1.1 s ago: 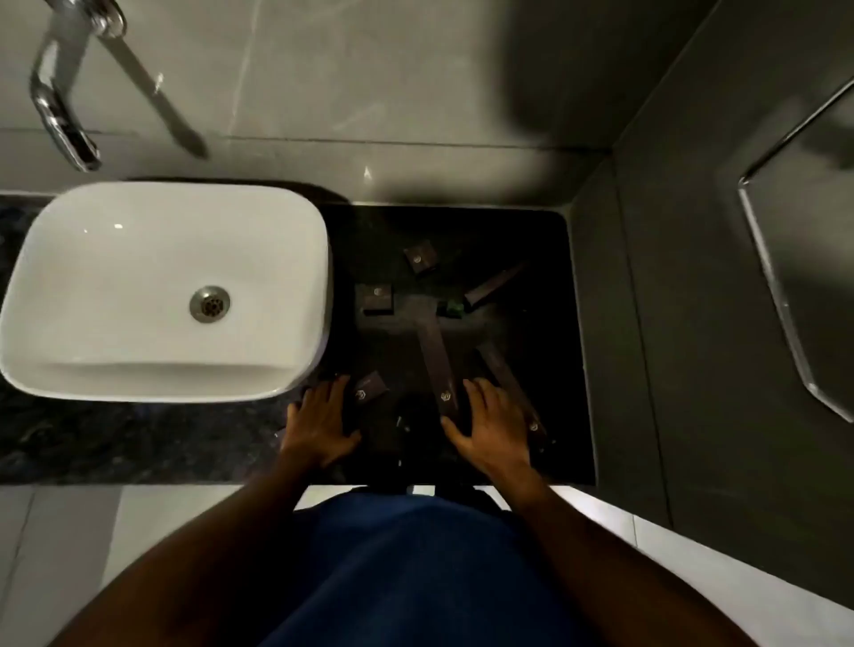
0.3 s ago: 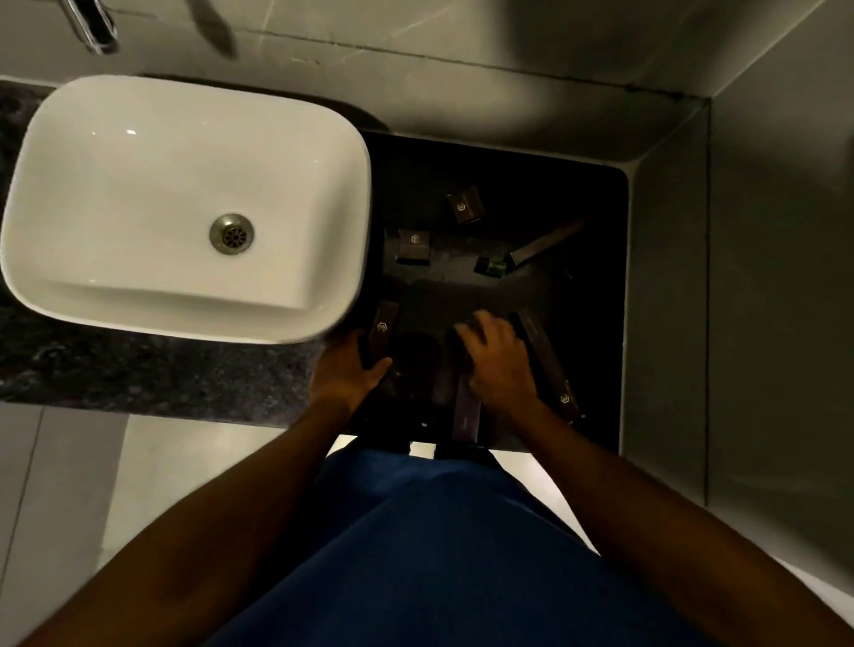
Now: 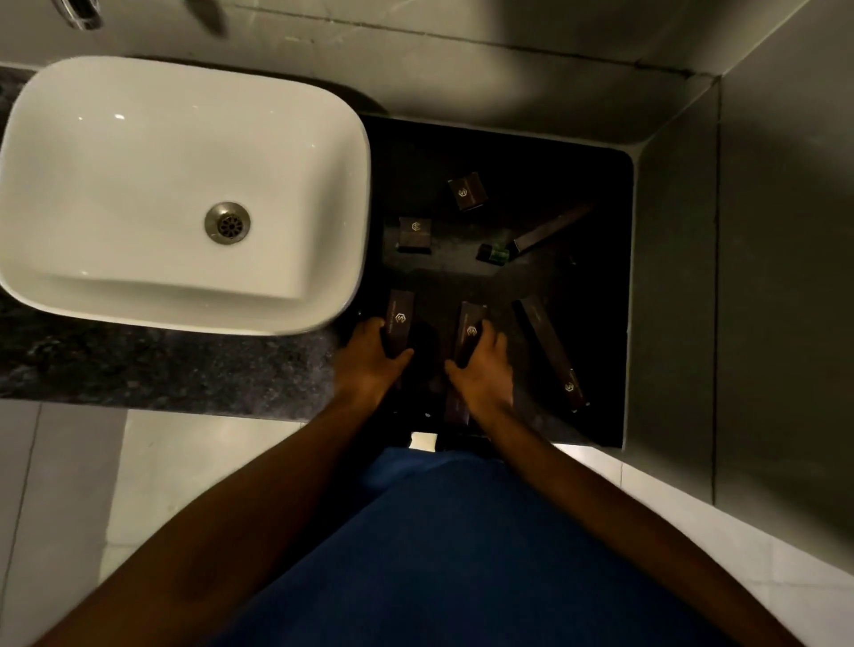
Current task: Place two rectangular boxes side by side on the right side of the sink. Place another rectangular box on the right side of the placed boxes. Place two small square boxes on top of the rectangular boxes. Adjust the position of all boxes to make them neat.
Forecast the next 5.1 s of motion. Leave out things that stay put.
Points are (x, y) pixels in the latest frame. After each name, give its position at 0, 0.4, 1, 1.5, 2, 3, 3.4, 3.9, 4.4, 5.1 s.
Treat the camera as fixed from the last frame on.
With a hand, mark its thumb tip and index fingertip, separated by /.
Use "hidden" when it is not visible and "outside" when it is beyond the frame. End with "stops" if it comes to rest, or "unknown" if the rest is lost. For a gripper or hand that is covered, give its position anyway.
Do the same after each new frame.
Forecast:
wide long brown box: (395, 344) (399, 345) (464, 344) (553, 344) stops
slim long brown box: (552, 228) (552, 228) (552, 228) (524, 217) (543, 353) (544, 356) (544, 356) (544, 356) (559, 352) (550, 345)
slim long brown box: (552, 352) (552, 352) (556, 348) (584, 329) (596, 362) (584, 368) (584, 368) (586, 365) (592, 357) hidden
small green bottle: (494, 253) (494, 253) (494, 253) (494, 253) (494, 253) (510, 244) (563, 254) (553, 263) (562, 268) hidden
small dark bottle: (571, 257) (571, 257) (571, 257) (571, 257) (571, 257) (575, 248) (591, 259) (588, 273) (588, 273) hidden
left hand: (412, 352)/(385, 329) (415, 348)/(389, 328) (545, 261)/(536, 212) (506, 214)/(490, 200) (543, 309)/(540, 301) (522, 248)/(506, 231) (571, 262)/(568, 240) (561, 283)/(538, 244) (574, 318)/(550, 299) (415, 268)/(415, 222)
right hand: (445, 364)/(485, 321) (432, 362)/(466, 314) (550, 378)/(572, 351) (570, 348)/(594, 313) (576, 357)/(599, 340) (563, 256)/(584, 232) (577, 265)/(604, 241) (569, 351)/(587, 336) (574, 346)/(588, 334) (463, 218)/(444, 170)

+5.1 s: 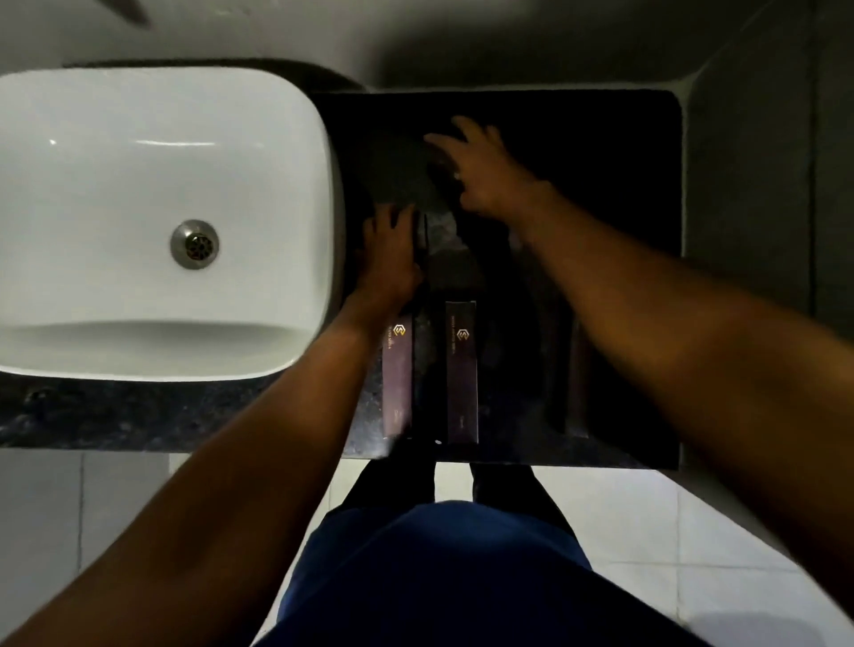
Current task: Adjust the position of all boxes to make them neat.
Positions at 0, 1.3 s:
small square brown box: (451, 171) (476, 235)
left hand: (411, 265)/(407, 209) (429, 343)/(394, 302)
right hand: (465, 198)/(437, 139) (442, 344)/(479, 300)

